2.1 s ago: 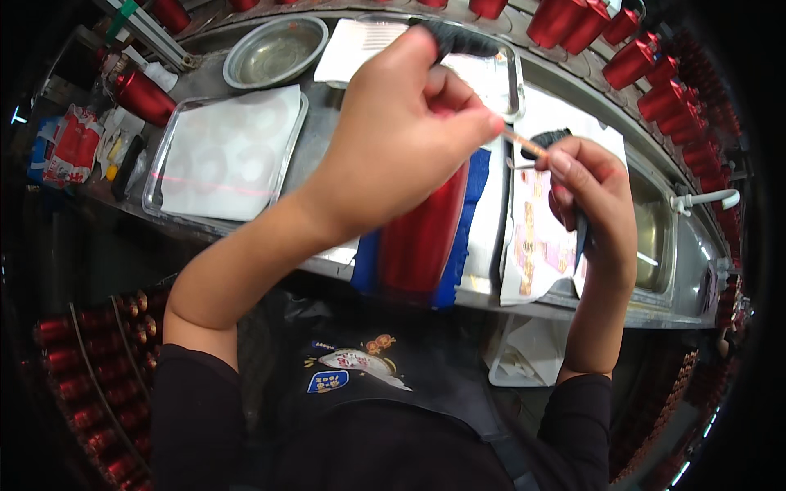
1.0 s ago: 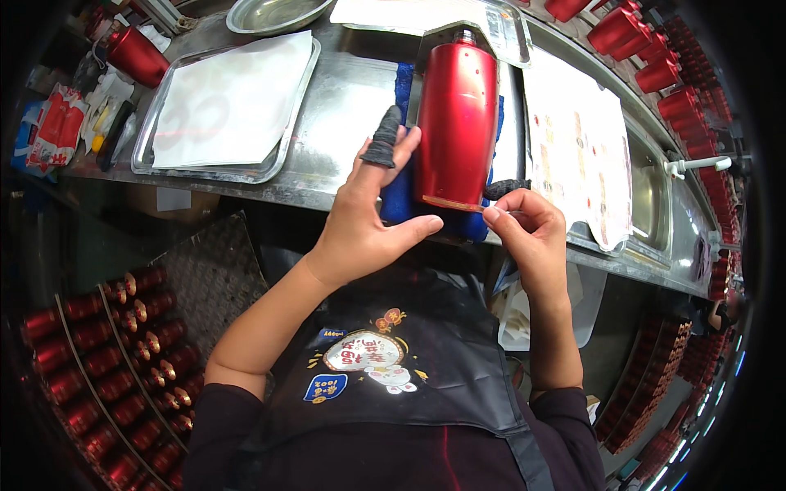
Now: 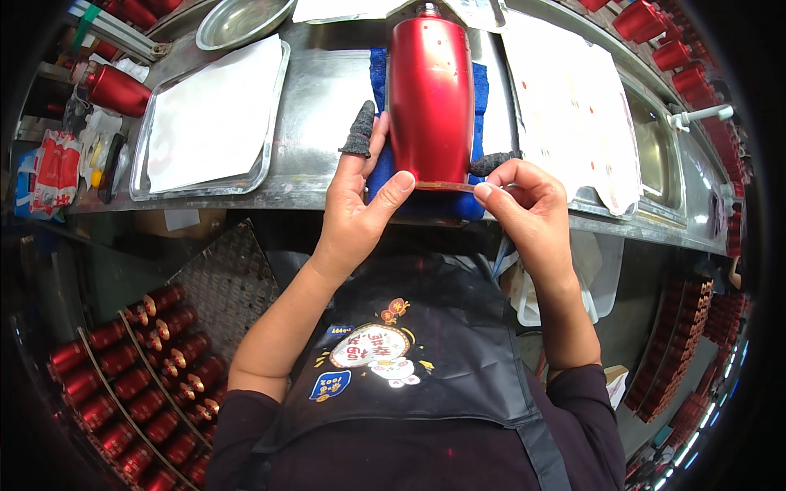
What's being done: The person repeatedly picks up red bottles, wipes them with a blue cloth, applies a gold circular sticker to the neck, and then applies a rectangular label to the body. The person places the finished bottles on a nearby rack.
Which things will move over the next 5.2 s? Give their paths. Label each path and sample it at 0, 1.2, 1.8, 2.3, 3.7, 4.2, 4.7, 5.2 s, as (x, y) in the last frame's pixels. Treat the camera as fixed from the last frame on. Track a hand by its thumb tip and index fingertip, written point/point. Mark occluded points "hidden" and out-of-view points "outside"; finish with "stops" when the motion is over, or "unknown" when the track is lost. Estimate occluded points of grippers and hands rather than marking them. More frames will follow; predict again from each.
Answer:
blue scraper tool: (500, 255) (495, 253) (495, 252) (491, 247) (500, 252) (515, 254) (499, 252) (517, 268)
left hand: (410, 175)/(375, 113) (417, 223)/(410, 178) (409, 220)/(409, 192) (432, 199)/(459, 175) (430, 196)/(423, 137) (397, 219)/(398, 189) (433, 197)/(447, 150) (394, 226)/(385, 183)
right hand: (478, 190)/(488, 198) (476, 188)/(485, 196) (473, 187)/(482, 195) (466, 187)/(475, 193) (469, 195)/(476, 200) (484, 193)/(493, 198) (471, 194)/(478, 200) (486, 205)/(494, 211)

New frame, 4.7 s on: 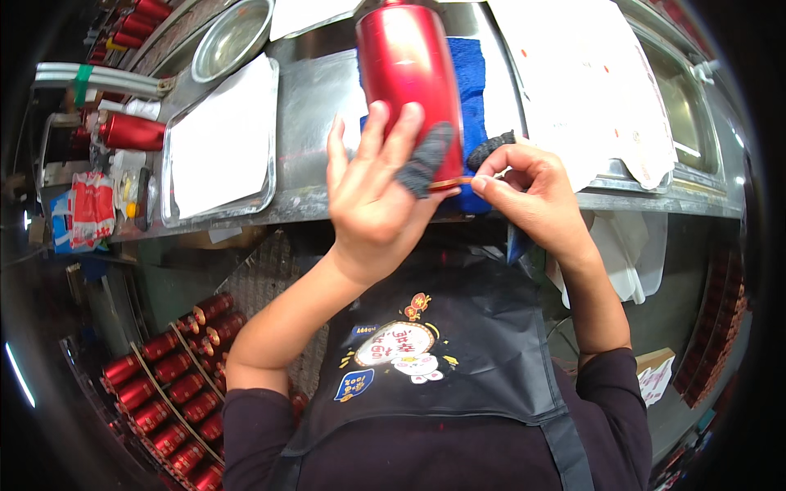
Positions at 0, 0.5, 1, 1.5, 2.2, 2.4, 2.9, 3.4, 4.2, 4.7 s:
thin gold decal strip: (450, 183) (435, 191) (446, 183) (442, 184) (435, 185) (433, 185) (440, 186) (467, 181) (448, 183) (421, 188)
blue scraper tool: (515, 244) (528, 265) (529, 245) (519, 242) (516, 243) (510, 244) (527, 251) (516, 243) (517, 242) (503, 251)
left hand: (439, 192)/(441, 142) (406, 225)/(389, 184) (410, 219)/(404, 185) (428, 212)/(427, 203) (427, 201)/(442, 182) (427, 187)/(419, 132) (411, 226)/(397, 190) (442, 194)/(452, 156) (415, 209)/(424, 185) (405, 209)/(377, 161)
right hand: (478, 185)/(487, 190) (488, 198)/(500, 203) (490, 184)/(499, 189) (481, 182)/(490, 187) (476, 179)/(483, 185) (469, 187)/(475, 188) (487, 188)/(496, 194) (475, 185)/(484, 190) (477, 183)/(484, 189) (460, 190)/(471, 197)

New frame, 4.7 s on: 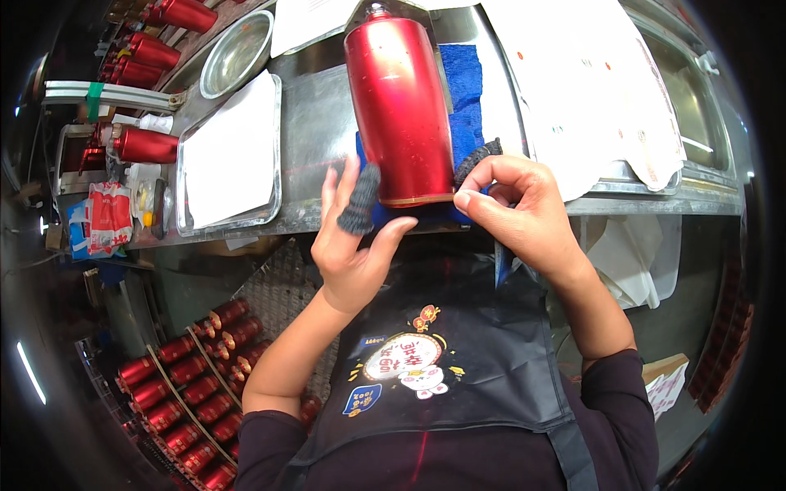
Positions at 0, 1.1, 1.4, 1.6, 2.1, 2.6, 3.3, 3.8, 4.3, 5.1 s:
red bottle: (399, 108) (395, 109) (393, 109) (398, 109) (389, 110) (384, 110) (396, 89) (415, 97) (437, 72) (473, 93)
blue scraper tool: (502, 261) (497, 258) (485, 261) (478, 263) (457, 269) (453, 263) hidden hidden (481, 199) hidden
left hand: (407, 220)/(377, 174) (422, 205)/(391, 149) (396, 236)/(379, 202) (399, 235)/(386, 203) (392, 232)/(395, 199) (394, 225)/(409, 195) (413, 187)/(417, 124) (408, 195)/(384, 144) (452, 170)/(442, 170) (127, 131)/(108, 154)
right hand: (458, 201)/(470, 208) (463, 196)/(472, 200) (407, 210)/(456, 163) (409, 197)/(456, 152) (434, 192)/(453, 161) (442, 189)/(446, 165) (447, 237)/(430, 221) (463, 228)/(454, 208) (489, 218)/(470, 199) (501, 28)/(487, 7)

